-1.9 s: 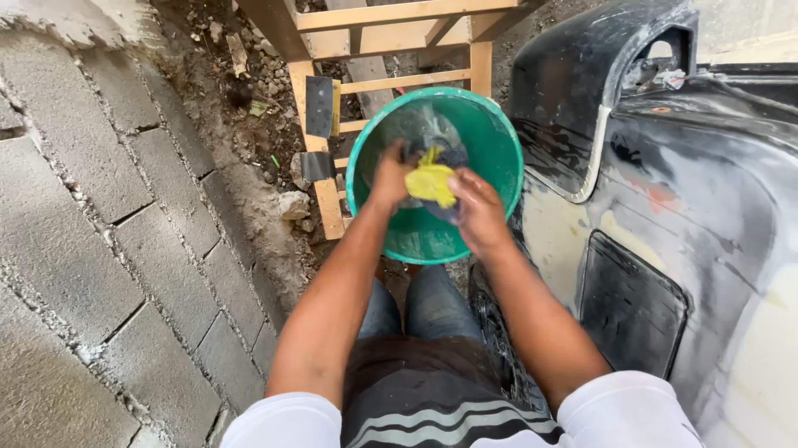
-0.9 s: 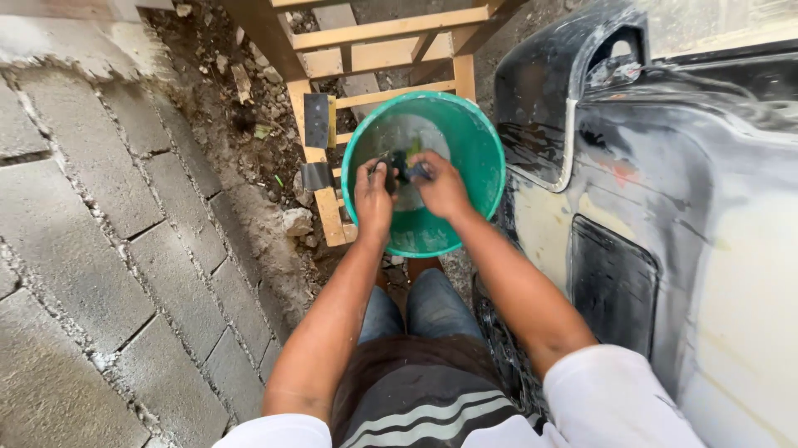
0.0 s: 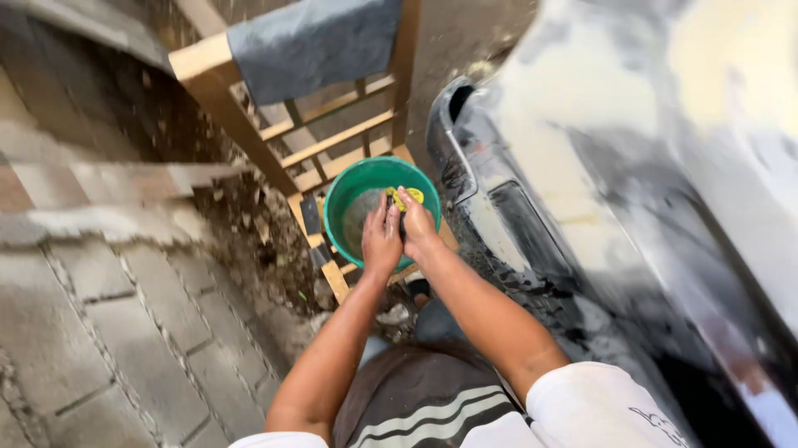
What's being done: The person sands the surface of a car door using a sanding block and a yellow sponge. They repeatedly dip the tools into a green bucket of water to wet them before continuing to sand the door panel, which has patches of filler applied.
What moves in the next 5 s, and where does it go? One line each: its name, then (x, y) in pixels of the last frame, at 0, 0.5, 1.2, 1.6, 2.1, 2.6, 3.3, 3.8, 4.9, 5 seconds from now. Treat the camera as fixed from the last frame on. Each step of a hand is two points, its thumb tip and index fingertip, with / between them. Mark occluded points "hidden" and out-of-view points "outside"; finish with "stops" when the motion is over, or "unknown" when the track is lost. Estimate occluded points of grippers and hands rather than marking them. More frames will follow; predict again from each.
yellow and grey sponge cloth: (407, 199) (499, 261) (628, 447) outside outside outside outside outside outside outside
small dark sanding block: (389, 208) (487, 301) (629, 436) outside outside outside outside hidden outside outside
left hand: (395, 211)/(385, 194) (505, 280)/(496, 251) outside/(628, 436) outside outside outside outside outside outside outside
right hand: (402, 188)/(391, 193) (520, 239)/(499, 239) (660, 445)/(641, 434) outside outside outside outside outside outside outside

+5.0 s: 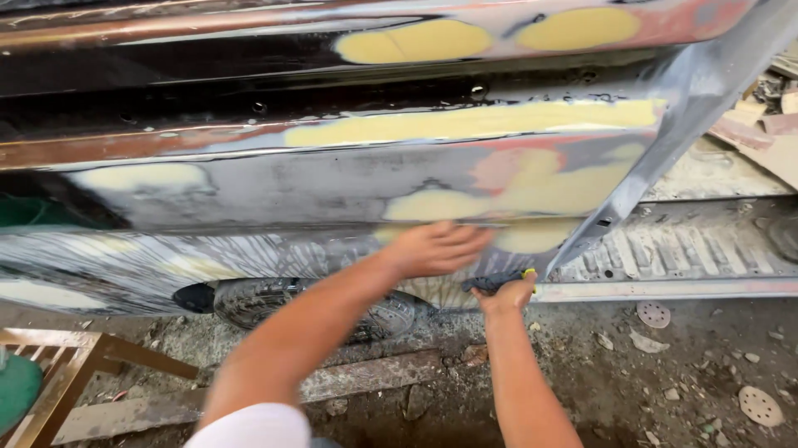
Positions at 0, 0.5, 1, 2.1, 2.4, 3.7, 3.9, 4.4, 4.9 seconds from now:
yellow and grey sponge cloth: (501, 280) (495, 296) (529, 262) (516, 261) (519, 279) (512, 284) (507, 280) (503, 277) (539, 259)
small dark sanding block: (543, 229) (561, 233) (525, 217) (381, 230) hidden hidden hidden hidden (406, 234)
left hand: (459, 250)/(475, 244) (536, 263)/(560, 251) (508, 245)/(535, 234) (375, 257)/(399, 250) (535, 261)/(559, 251) (507, 270)/(532, 262) (476, 272)/(510, 264) (514, 258)/(541, 247) (381, 251)/(420, 253)
right hand: (534, 272)/(511, 269) (531, 270)/(503, 252) (533, 264)/(525, 254) (525, 265)/(528, 262) (521, 269)/(511, 256) (520, 274)/(506, 268) (516, 275)/(503, 266) (510, 270)/(500, 261) (539, 254)/(548, 251)

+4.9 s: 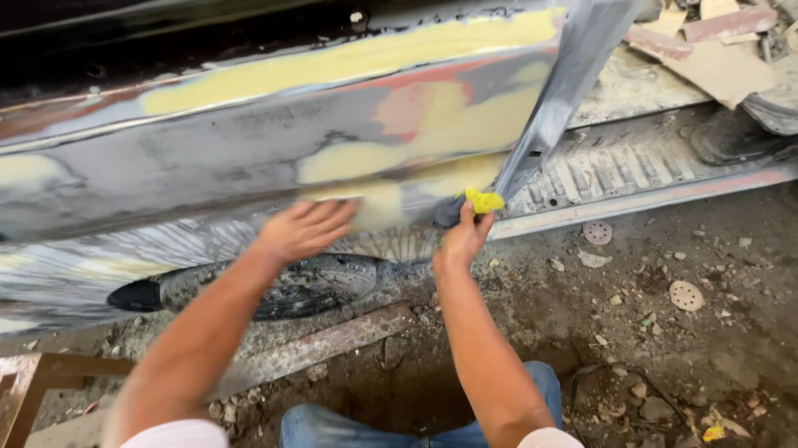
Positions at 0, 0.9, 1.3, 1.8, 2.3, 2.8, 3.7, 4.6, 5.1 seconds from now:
yellow and grey sponge cloth: (470, 205) (463, 212) (463, 210) (455, 209) (460, 212) (455, 209) (486, 210) (482, 216) (477, 215)
small dark sanding block: (332, 200) (500, 148) (248, 206) (342, 186) (436, 165) hidden hidden hidden (467, 172)
left hand: (308, 223)/(350, 218) (479, 182)/(497, 166) (245, 230)/(248, 224) (284, 211)/(345, 206) (421, 197)/(433, 180) (370, 197)/(389, 188) (457, 202)/(478, 184) (304, 241)/(340, 225) (452, 202)/(468, 184)
right hand: (469, 200)/(478, 196) (455, 205)/(464, 203) (466, 206)/(470, 204) (458, 207)/(465, 201) (463, 207)/(471, 201) (459, 207)/(467, 200) (483, 206)/(498, 202) (488, 214)/(497, 207) (482, 215)/(491, 209)

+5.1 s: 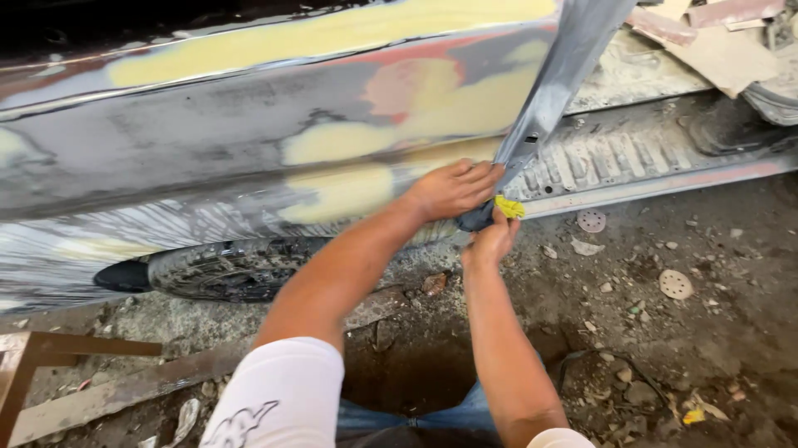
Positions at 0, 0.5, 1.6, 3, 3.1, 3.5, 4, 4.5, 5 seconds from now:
yellow and grey sponge cloth: (493, 212) (484, 214) (489, 210) (375, 171) (287, 190) (382, 211) (301, 219) (420, 110) (505, 76)
small dark sanding block: (489, 167) (408, 168) (293, 206) (223, 214) (224, 216) (223, 218) (224, 213) (277, 155) (273, 130)
left hand: (470, 195)/(489, 178) (383, 202)/(418, 193) (289, 227)/(305, 218) (241, 214)/(212, 212) (243, 216)/(215, 214) (244, 216)/(215, 215) (241, 214)/(213, 212) (301, 157)/(265, 147) (297, 135)/(275, 124)
right hand: (499, 212)/(508, 206) (490, 213)/(498, 207) (488, 208)/(504, 201) (370, 178)/(366, 171) (284, 206)/(270, 191) (392, 231)/(370, 226) (300, 241)/(283, 233) (430, 118)/(415, 113) (511, 95)/(518, 61)

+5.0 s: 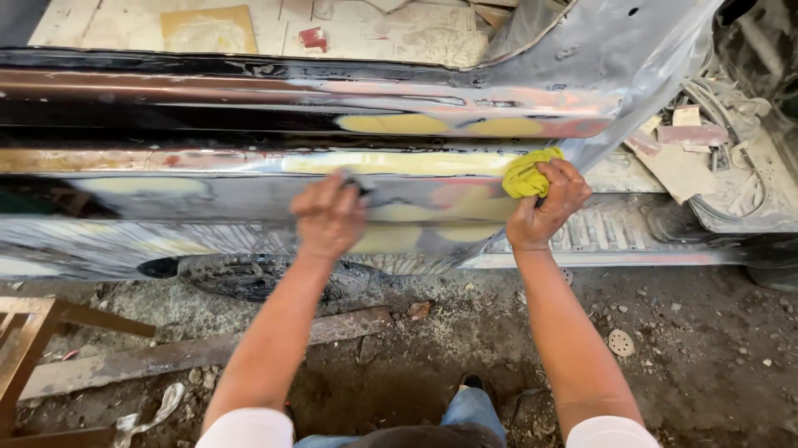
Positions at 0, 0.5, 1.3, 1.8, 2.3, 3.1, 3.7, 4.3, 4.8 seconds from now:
yellow and grey sponge cloth: (530, 174) (539, 173) (461, 178) (446, 119) (443, 113) (564, 166) (572, 191) (219, 176) (471, 221)
small dark sanding block: (349, 187) (306, 172) (386, 164) (269, 170) (269, 171) (414, 173) (492, 184) (181, 157) (428, 198)
left hand: (364, 191)/(354, 184) (306, 199)/(318, 175) (373, 200)/(391, 174) (272, 196)/(269, 174) (270, 199)/(268, 177) (394, 198)/(414, 173) (471, 206)/(489, 184) (190, 197)/(183, 186) (410, 219)/(421, 207)
right hand: (532, 187)/(542, 167) (535, 186)/(543, 166) (463, 195)/(462, 171) (440, 125)/(443, 110) (455, 126)/(455, 106) (571, 163)/(588, 153) (592, 189)/(587, 179) (261, 200)/(229, 180) (475, 240)/(468, 225)

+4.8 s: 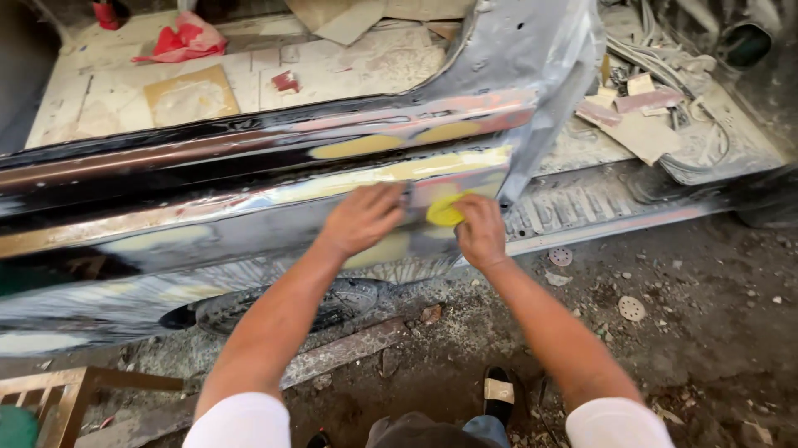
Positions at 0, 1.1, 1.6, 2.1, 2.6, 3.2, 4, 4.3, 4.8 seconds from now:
yellow and grey sponge cloth: (446, 210) (465, 235) (472, 241) (470, 248) (474, 202) (373, 117) (375, 170) (353, 171) (288, 169)
small dark sanding block: (401, 197) (404, 203) (457, 199) (508, 195) (304, 203) (287, 208) (220, 205) (204, 206) (198, 207)
left hand: (390, 217)/(397, 205) (387, 221)/(401, 208) (423, 222)/(437, 207) (483, 210)/(493, 191) (305, 223)/(308, 202) (298, 224)/(289, 205) (223, 232)/(216, 208) (209, 226)/(203, 206) (203, 231)/(198, 213)
right hand: (454, 226)/(444, 213) (470, 226)/(472, 224) (483, 224)/(477, 222) (470, 244)/(476, 236) (487, 200)/(497, 199) (380, 143)/(378, 116) (369, 179)/(379, 162) (344, 176)/(354, 160) (301, 178)/(289, 171)

